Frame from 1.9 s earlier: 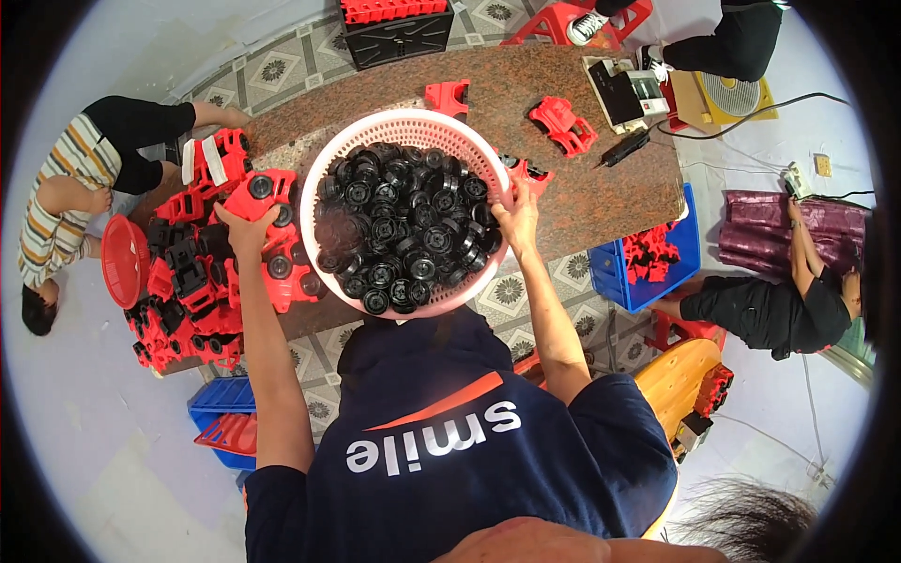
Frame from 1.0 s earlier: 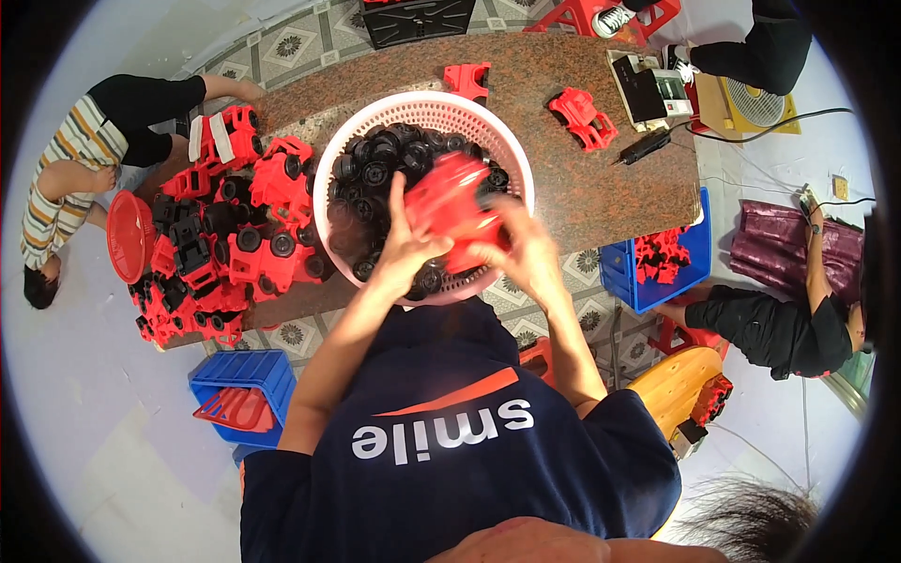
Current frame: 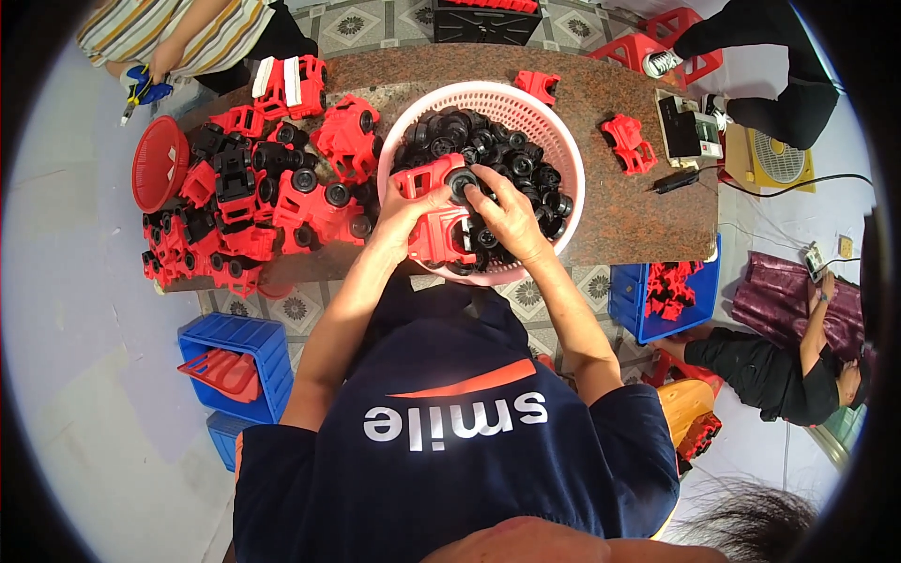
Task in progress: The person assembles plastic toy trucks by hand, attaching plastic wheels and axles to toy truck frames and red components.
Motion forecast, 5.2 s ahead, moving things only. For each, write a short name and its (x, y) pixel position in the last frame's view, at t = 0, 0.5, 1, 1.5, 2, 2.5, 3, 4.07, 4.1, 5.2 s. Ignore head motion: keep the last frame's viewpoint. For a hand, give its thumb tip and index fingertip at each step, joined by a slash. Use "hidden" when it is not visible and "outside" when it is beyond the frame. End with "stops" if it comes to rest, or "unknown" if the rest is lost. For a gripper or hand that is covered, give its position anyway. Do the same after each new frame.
red toy truck: (435, 211) (441, 238) (404, 198) (397, 196) (405, 181) (404, 189) (408, 191) (416, 200) (415, 204) (412, 218)
black toy wheel: (460, 183) (467, 216) (403, 163) (399, 162) (408, 148) (409, 156) (420, 157) (451, 199) (451, 208) hidden
black toy wheel: hidden hidden hidden (464, 133) (434, 188) (434, 197) (439, 205) (470, 227) (470, 236) hidden
left hand: (447, 185)/(440, 165) (459, 230)/(420, 193) (402, 174)/(388, 158) (398, 170)/(379, 155) (402, 157)/(387, 145) (402, 163)/(394, 150) (413, 166)/(383, 155) (450, 255)/(365, 170) (449, 258)/(369, 171) (414, 194)/(396, 172)
right hand: (481, 205)/(469, 185) (461, 214)/(461, 179) (467, 135)/(467, 128) (462, 139)/(469, 119) (457, 201)/(444, 189) (451, 209)/(448, 199) (448, 204)/(448, 187) (434, 248)/(438, 182) (433, 253)/(435, 188) (437, 188)/(439, 181)

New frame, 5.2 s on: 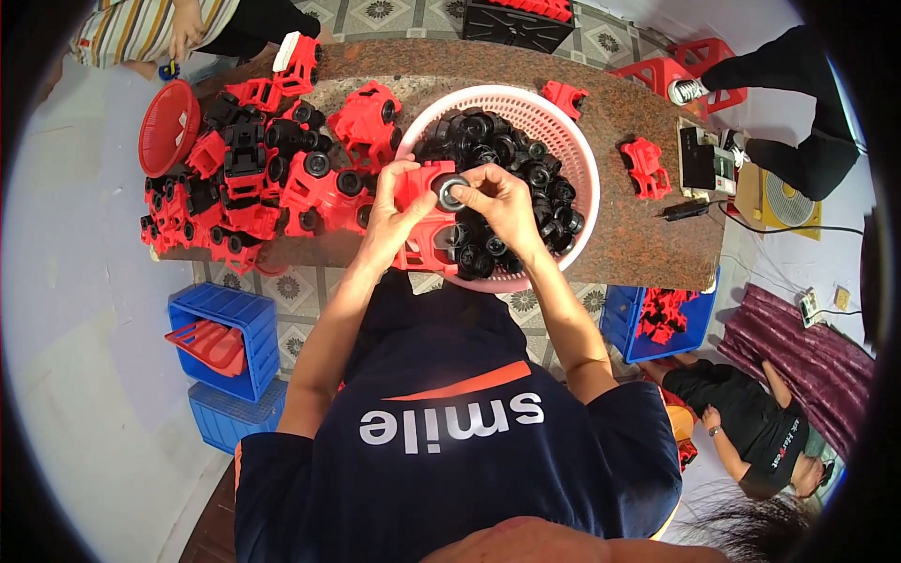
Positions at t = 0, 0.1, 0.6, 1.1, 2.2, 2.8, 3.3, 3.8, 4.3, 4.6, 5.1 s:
red toy truck: (427, 217) (428, 223) (426, 243) (407, 188) (331, 67) (342, 77) stops
red toy truck: (565, 97) (565, 97) (565, 97) (565, 97) (565, 97) (487, 167) (432, 201) (428, 250) (423, 226) (416, 186) (430, 185)
black toy wheel: (449, 191) (451, 199) (448, 226) (417, 155) hidden hidden hidden hidden hidden hidden hidden
black toy wheel: hidden hidden hidden hidden hidden hidden (529, 143) (461, 240) (448, 198) (432, 149) (445, 154)
black toy wheel: hidden hidden hidden hidden hidden hidden hidden hidden hidden (491, 146) (456, 202)
left hand: (432, 194)/(416, 169) (440, 206)/(421, 175) (438, 232)/(396, 189) (412, 163)/(373, 153) (344, 69)/(310, 57) (526, 138)/(499, 79) (449, 169)/(431, 147) (453, 239)/(432, 188) (442, 210)/(425, 186) (426, 161)/(412, 143) (442, 163)/(435, 147)
right hand: (456, 191)/(459, 184) (458, 202)/(465, 190) (456, 191)/(448, 170) (474, 155)/(480, 149) (585, 109)/(619, 101) (552, 124)/(549, 101) (523, 148)/(529, 132) (460, 235)/(470, 195) (487, 132)/(500, 115) (493, 169)/(504, 154) (482, 223)/(472, 208)

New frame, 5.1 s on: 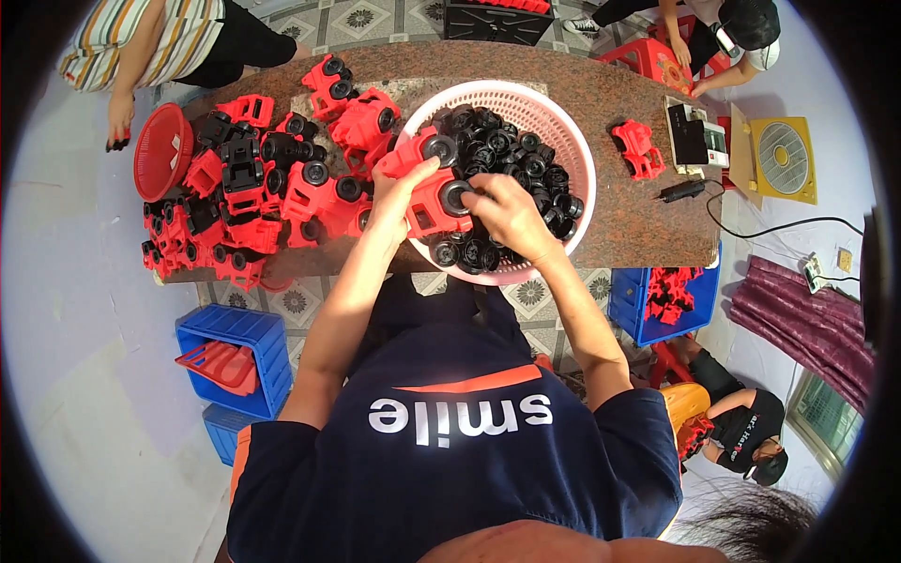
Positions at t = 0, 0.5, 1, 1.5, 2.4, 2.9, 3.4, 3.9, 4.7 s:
red toy truck: (427, 184) (428, 181) (427, 281) (433, 210) (442, 247) (418, 196) (435, 194) (438, 196) (440, 209)
black toy wheel: hidden hidden hidden (513, 146) (473, 235) (431, 163) (452, 166) (457, 168) (458, 183)
black toy wheel: hidden hidden hidden hidden hidden (492, 152) (469, 211) (470, 214) (481, 229)
left hand: (437, 159)/(428, 145) (459, 204)/(411, 155) (409, 282)/(452, 230) (445, 200)/(409, 163) (461, 242)/(430, 196) (424, 171)/(395, 163) (442, 170)/(409, 159) (449, 176)/(409, 153) (471, 240)/(410, 181)
right hand: (482, 215)/(471, 200) (458, 195)/(453, 164) (469, 225)/(457, 195) (512, 148)/(511, 134) (470, 234)/(472, 188) (502, 170)/(503, 155) (489, 223)/(480, 209) (490, 223)/(481, 214) (474, 229)/(467, 199)

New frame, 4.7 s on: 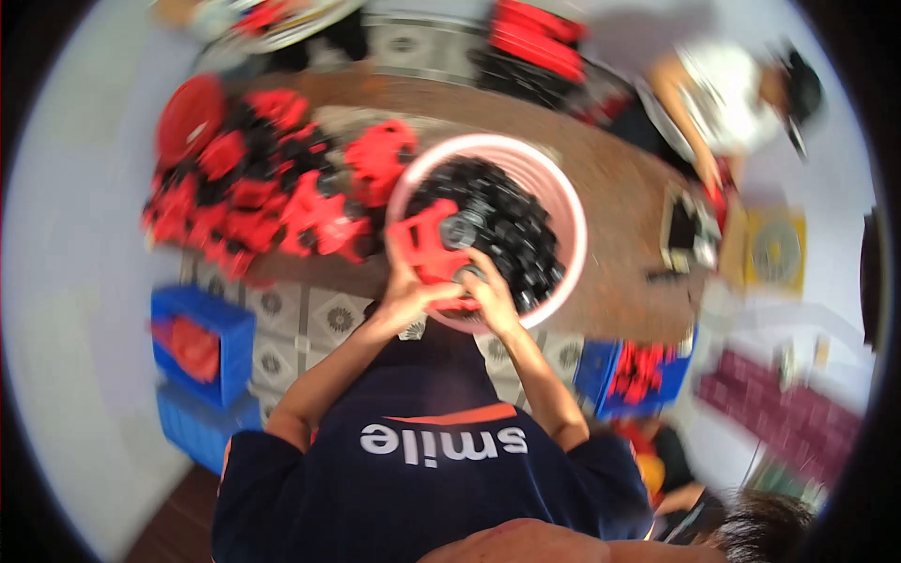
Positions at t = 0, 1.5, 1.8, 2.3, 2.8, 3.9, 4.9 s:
red toy truck: (435, 251) (170, 388) (141, 333) (150, 176) (230, 95) hidden hidden
black toy wheel: (458, 231) (162, 383) (135, 321) hidden hidden hidden hidden
black toy wheel: (469, 279) (170, 377) (145, 330) hidden hidden hidden hidden
small red plastic chair: (187, 346) (187, 346) (187, 346) (186, 344) (193, 341) (182, 337) (171, 358)
left hand: (458, 287)/(414, 219) (163, 391)/(171, 395) (135, 343)/(144, 340) (179, 321)/(165, 328) (184, 335)/(183, 331) (183, 331)/(187, 330) (166, 362)/(167, 358)
right hand: (462, 277)/(462, 248) (150, 372)/(158, 365) (130, 330)/(136, 313) (140, 179)/(157, 149) (210, 88)/(240, 70) (261, 74)/(294, 70) (217, 136)/(206, 126)

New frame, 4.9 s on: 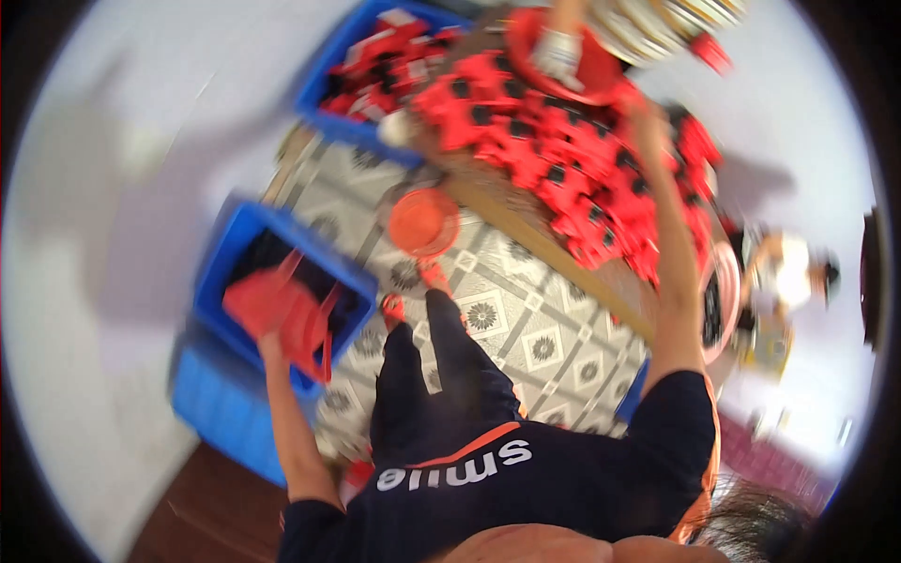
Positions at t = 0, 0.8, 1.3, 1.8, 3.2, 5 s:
small red plastic chair: (282, 317) (410, 383) (541, 335) (521, 307) (543, 317) (543, 317)
row of red and black truck frames: hidden (508, 509) (508, 509) (508, 509) (562, 504) (732, 348)
left hand: (278, 323)/(277, 315) (365, 458)/(358, 453) (507, 349)/(509, 349) (517, 269)/(521, 264) (566, 483)/(592, 460) (697, 332)/(684, 316)
right hand: (634, 117)/(621, 92) (488, 406)/(488, 389) (505, 454)/(503, 447) (472, 469)/(473, 470) (527, 513)/(523, 518) (733, 301)/(734, 294)

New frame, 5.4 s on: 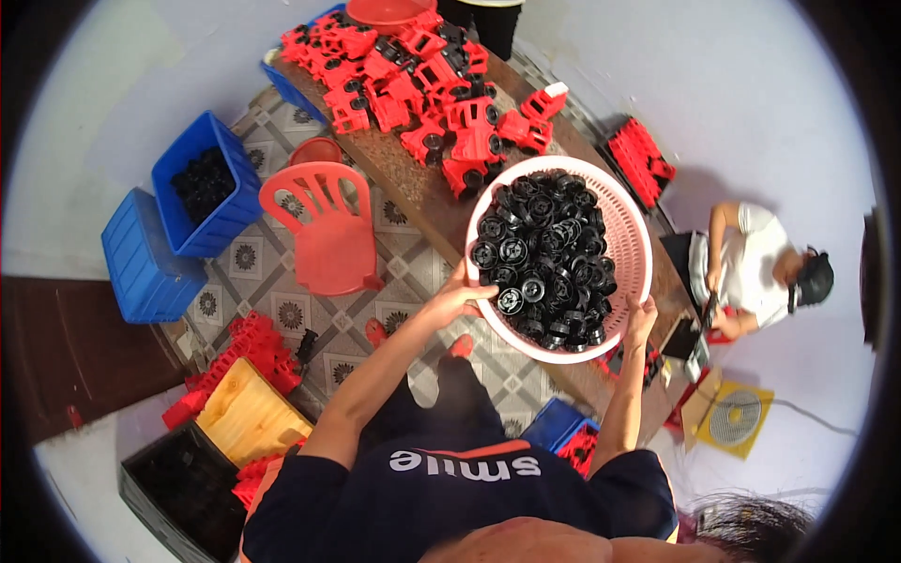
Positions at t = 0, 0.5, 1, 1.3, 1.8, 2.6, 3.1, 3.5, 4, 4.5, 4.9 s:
small red plastic chair: (327, 225) (327, 225) (327, 225) (327, 225) (327, 225) (342, 224) (355, 217) stops
pink basket of black wheels: (558, 259) (345, 278) (248, 264) (248, 260) (237, 243) (250, 234) (267, 231) (363, 222) (537, 285) (554, 260) (548, 243)
left hand: (495, 290)/(484, 255) (269, 346)/(269, 331) (222, 369)/(221, 356) (231, 363)/(225, 353) (220, 338)/(217, 323) (202, 309)/(209, 294) (214, 311)/(219, 291) (250, 265)/(261, 244) (465, 237)/(473, 230) (487, 198)/(436, 201) (477, 171)/(450, 174)
right hand: (628, 297)/(631, 292) (439, 276)/(447, 263) (296, 207)/(302, 192) (297, 198)/(299, 192) (294, 184)/(300, 169) (348, 193)/(365, 187) (452, 223)/(447, 227) (423, 312)/(426, 305) (533, 368)/(530, 366) (553, 339)/(554, 336) (555, 320)/(556, 320)

